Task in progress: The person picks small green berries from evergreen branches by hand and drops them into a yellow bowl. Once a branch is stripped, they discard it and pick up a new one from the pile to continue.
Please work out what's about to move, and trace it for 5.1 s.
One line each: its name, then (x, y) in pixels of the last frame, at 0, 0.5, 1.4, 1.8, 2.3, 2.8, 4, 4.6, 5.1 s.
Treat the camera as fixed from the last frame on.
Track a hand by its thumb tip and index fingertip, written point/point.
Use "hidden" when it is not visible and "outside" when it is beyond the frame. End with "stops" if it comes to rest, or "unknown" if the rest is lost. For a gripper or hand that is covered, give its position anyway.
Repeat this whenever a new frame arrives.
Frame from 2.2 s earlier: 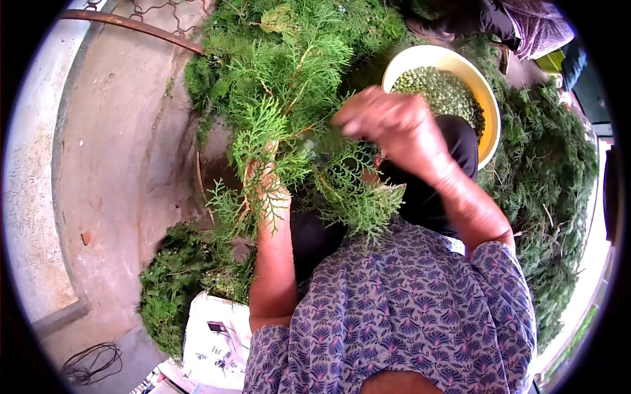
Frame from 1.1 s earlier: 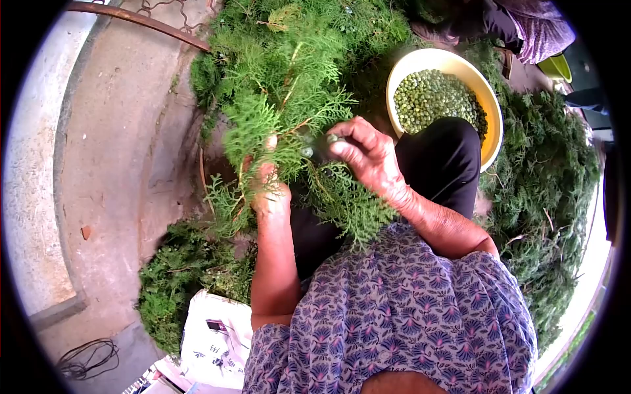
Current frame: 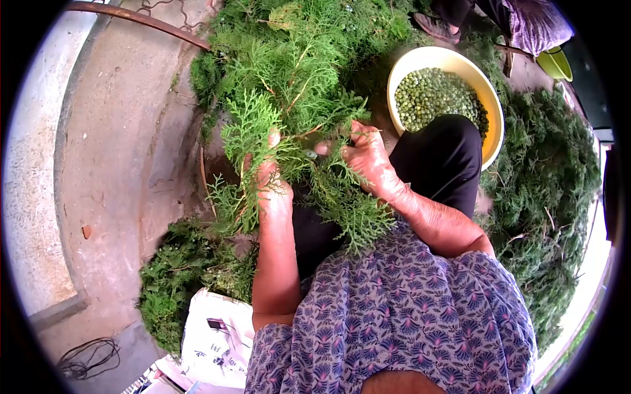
large green evergreen branch: (293, 136) (300, 140) (301, 139) (296, 140) (302, 142) (300, 138) (304, 138) (308, 140) (314, 139)
left hand: (274, 153)/(267, 134) (274, 156)/(265, 133) (266, 152)/(263, 137) (265, 162)/(265, 145) (276, 164)/(272, 146) (275, 155)/(268, 143) (274, 158)/(273, 142) (265, 165)/(262, 146) (287, 165)/(279, 145)
right hand: (337, 151)/(323, 139) (336, 157)/(339, 146) (343, 158)/(341, 143) (347, 162)/(343, 154) (324, 157)/(317, 147) (332, 179)/(307, 157) (326, 158)/(337, 147) (355, 133)/(347, 126) (372, 108)/(367, 111)

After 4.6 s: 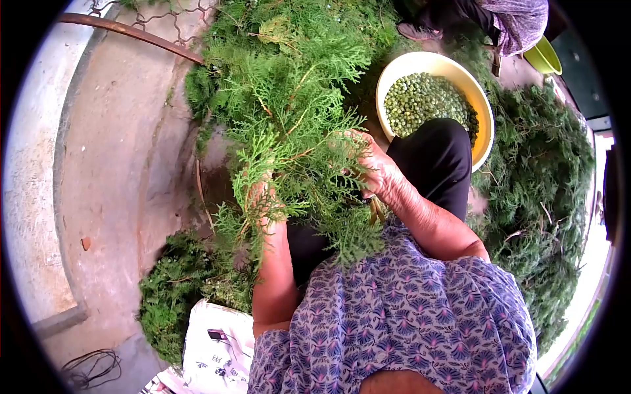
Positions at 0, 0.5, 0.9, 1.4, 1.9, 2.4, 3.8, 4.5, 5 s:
large green evergreen branch: (296, 150) (302, 149) (253, 155) (198, 162) (184, 174) (248, 177) (278, 157) (291, 121) (315, 82)
left hand: (256, 174)/(254, 157) (278, 174)/(270, 155) (236, 177)/(241, 163) (194, 190)/(207, 175) (198, 221)/(194, 196) (208, 188)/(202, 183) (314, 163)/(318, 135) (288, 130)/(291, 100) (322, 125)/(315, 104)
right hand: (340, 140)/(333, 134) (354, 116)/(350, 118) (444, 79)/(444, 71) (482, 94)/(478, 87) (412, 98)/(404, 92) (364, 92)/(355, 80) (349, 152)/(358, 141) (354, 160)/(357, 139) (419, 129)/(415, 109)

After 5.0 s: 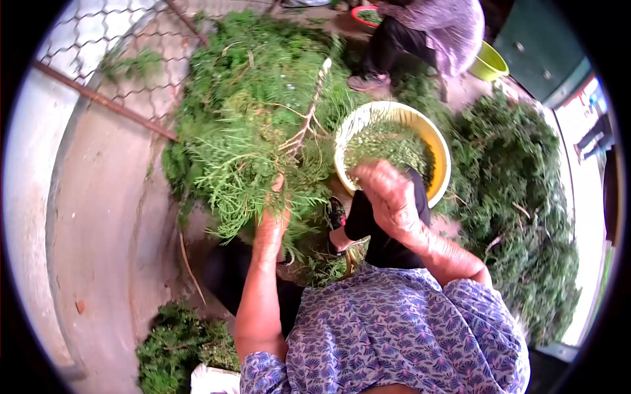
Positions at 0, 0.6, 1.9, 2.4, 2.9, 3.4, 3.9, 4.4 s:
large green evergreen branch: (276, 158) (353, 183) hidden hidden hidden hidden hidden hidden
yellowish evergreen branch with berries: (243, 103) (243, 103) (243, 103) (243, 103) (243, 103) (243, 103) (243, 103) (239, 115)
clump of loose evergreen sprigs: hidden hidden hidden (313, 233) (311, 262) hidden hidden hidden
left hand: (287, 195)/(279, 177) (294, 193)/(284, 163) (186, 169)/(190, 165) (184, 182)/(189, 178) (187, 178)/(194, 172) (179, 188)/(184, 182) (183, 182)/(188, 178) (188, 170)/(193, 167)
right hand: (363, 187)/(355, 172) (405, 191)/(409, 187) (282, 128)/(282, 131) (311, 220)/(313, 219) (326, 280)/(325, 275) (270, 222)/(265, 214) (305, 245)/(306, 241) (236, 121)/(233, 108)

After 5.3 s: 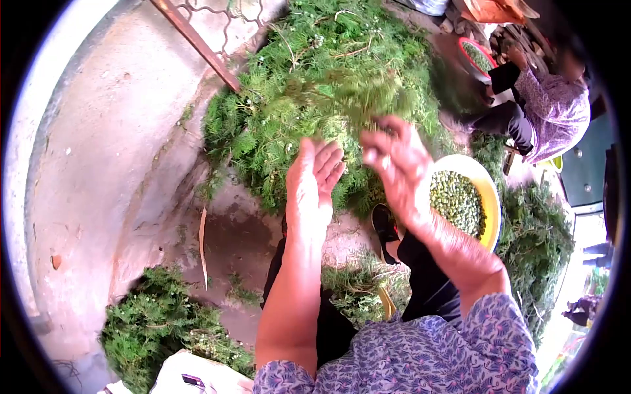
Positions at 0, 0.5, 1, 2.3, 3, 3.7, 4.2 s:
yellowish evergreen branch with berries: (350, 98) (323, 169) (398, 130) (391, 156) (402, 141) (386, 139) (403, 143)
left hand: (302, 144)/(323, 143) (278, 150)/(259, 135) (330, 147)/(306, 128) (309, 145)/(302, 134) (366, 165)/(353, 149) (342, 155)/(333, 150) (354, 157)/(353, 154)
right hand: (369, 152)/(365, 134) (359, 225)/(337, 220) (352, 191)/(354, 178) (370, 177)/(358, 171) (369, 160)/(375, 144) (359, 172)/(364, 153) (367, 165)/(368, 145)

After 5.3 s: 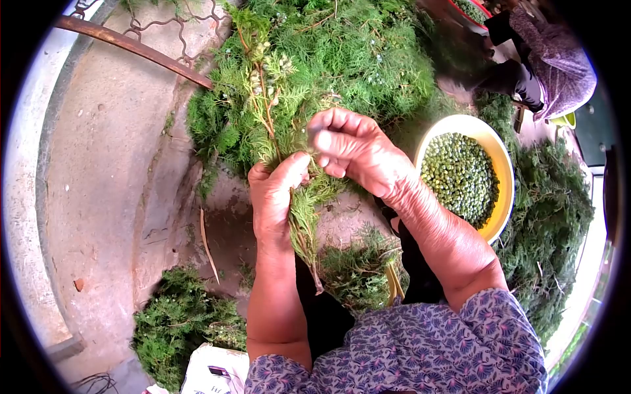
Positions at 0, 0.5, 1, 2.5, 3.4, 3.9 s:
yellowish evergreen branch with berries: (281, 143) (281, 144) (295, 146) (264, 150) (273, 147) (293, 155)
left hand: (301, 155)/(300, 154) (309, 158)/(303, 148) (319, 166)/(315, 153) (264, 149)/(262, 142) (247, 155)/(265, 153) (308, 154)/(308, 152)
right hand: (320, 136)/(313, 127) (332, 120)/(329, 120) (315, 150)/(310, 149) (313, 153)/(311, 157) (339, 108)/(336, 107) (330, 112)/(326, 111)

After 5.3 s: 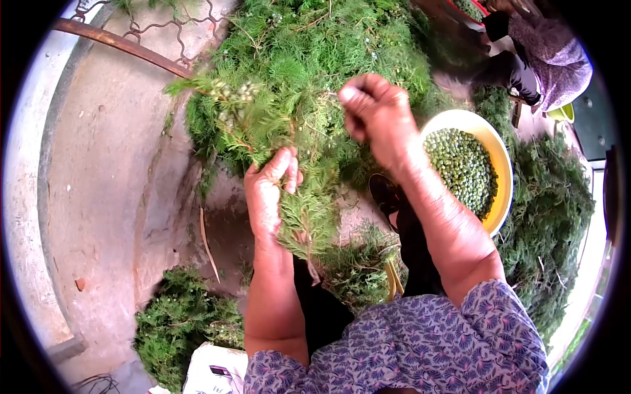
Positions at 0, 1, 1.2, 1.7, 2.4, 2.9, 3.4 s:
yellowish evergreen branch with berries: (286, 153) (374, 369) (365, 360) (367, 355) (373, 313) (374, 303) (338, 320)
left hand: (284, 148)/(293, 151) (360, 385)/(359, 367) (381, 349)/(378, 334) (389, 343)/(379, 335) (395, 318)/(386, 315) (386, 315)/(379, 313) (336, 324)/(332, 302)
right hand: (343, 95)/(342, 99) (422, 357)/(417, 321) (412, 355)/(415, 344) (400, 355)/(406, 340) (408, 305)/(398, 302) (393, 325)/(386, 316) (497, 216)/(500, 201)

